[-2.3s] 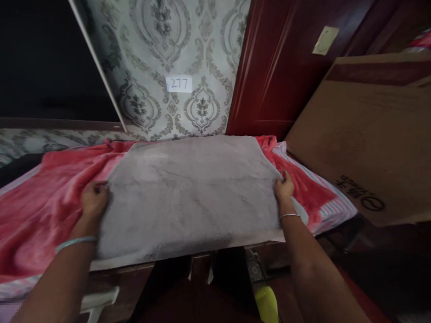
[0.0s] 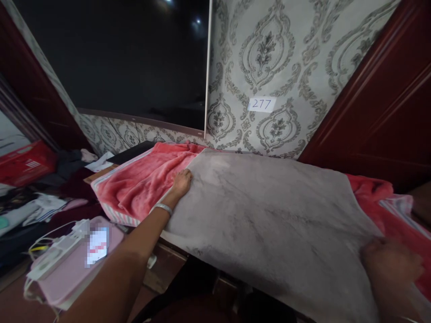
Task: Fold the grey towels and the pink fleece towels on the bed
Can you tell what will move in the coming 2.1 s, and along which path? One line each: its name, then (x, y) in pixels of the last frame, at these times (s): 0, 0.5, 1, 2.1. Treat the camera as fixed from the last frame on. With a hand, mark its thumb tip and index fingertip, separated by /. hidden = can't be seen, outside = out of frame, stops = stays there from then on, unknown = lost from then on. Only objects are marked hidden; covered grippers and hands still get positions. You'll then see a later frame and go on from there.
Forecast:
grey towel: (266, 214) (260, 211) (258, 212) (255, 206)
left hand: (190, 178)/(193, 179) (187, 173)/(190, 173) stops

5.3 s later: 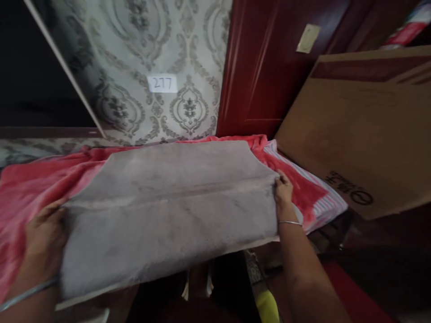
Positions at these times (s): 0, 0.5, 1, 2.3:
right hand: (275, 176)/(274, 170) (277, 173)/(274, 168) (279, 177)/(279, 169) (259, 187)/(252, 181)

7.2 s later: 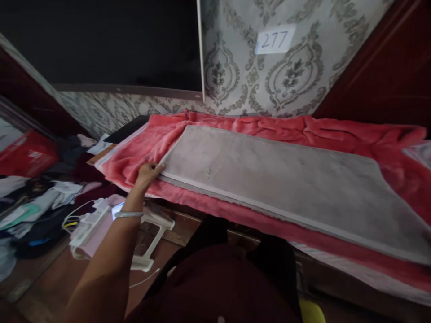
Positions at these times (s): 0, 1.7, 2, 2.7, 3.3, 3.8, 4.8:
grey towel: (263, 173) (247, 165) (243, 164) (253, 164) (258, 167) (258, 167) (253, 165)

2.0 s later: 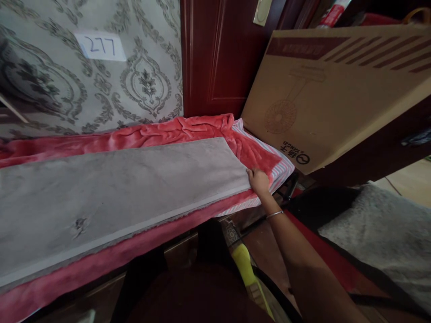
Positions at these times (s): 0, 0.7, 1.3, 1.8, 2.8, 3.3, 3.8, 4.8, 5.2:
right hand: (248, 170)/(248, 175) (223, 182)/(221, 179) (199, 184)/(197, 171) (197, 187)/(194, 175) (179, 178)/(177, 167) (181, 178)/(178, 168) (175, 175)/(173, 163) (208, 149)/(209, 144) (179, 161)/(179, 152)

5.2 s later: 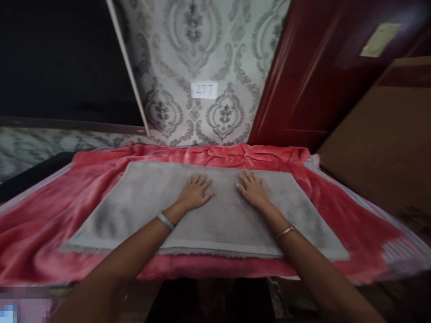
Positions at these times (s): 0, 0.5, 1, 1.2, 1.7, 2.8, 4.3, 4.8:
left hand: (212, 194)/(212, 181) (172, 181)/(170, 171) (144, 175)/(139, 170) (144, 178)/(138, 175) (143, 208)/(140, 193) (162, 241)/(172, 237) unknown
right hand: (239, 184)/(239, 174) (232, 193)/(233, 182) (232, 192)/(232, 182) (232, 192)/(232, 182) (245, 199)/(245, 187) (236, 249)/(224, 238) (297, 250)/(287, 239) (320, 252)/(306, 238)

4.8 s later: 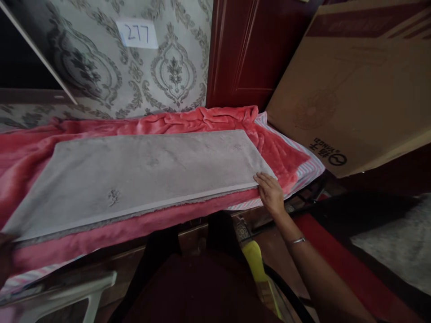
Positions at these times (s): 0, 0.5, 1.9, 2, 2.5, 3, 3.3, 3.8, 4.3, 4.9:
right hand: (259, 184)/(251, 178) (230, 173)/(230, 161) (236, 171)/(239, 163) (226, 165)/(228, 157) (198, 156)/(197, 147) (237, 146)/(241, 141) (218, 149)/(220, 143) (201, 171)/(201, 161) (258, 168)/(262, 161) (185, 192)/(182, 179)

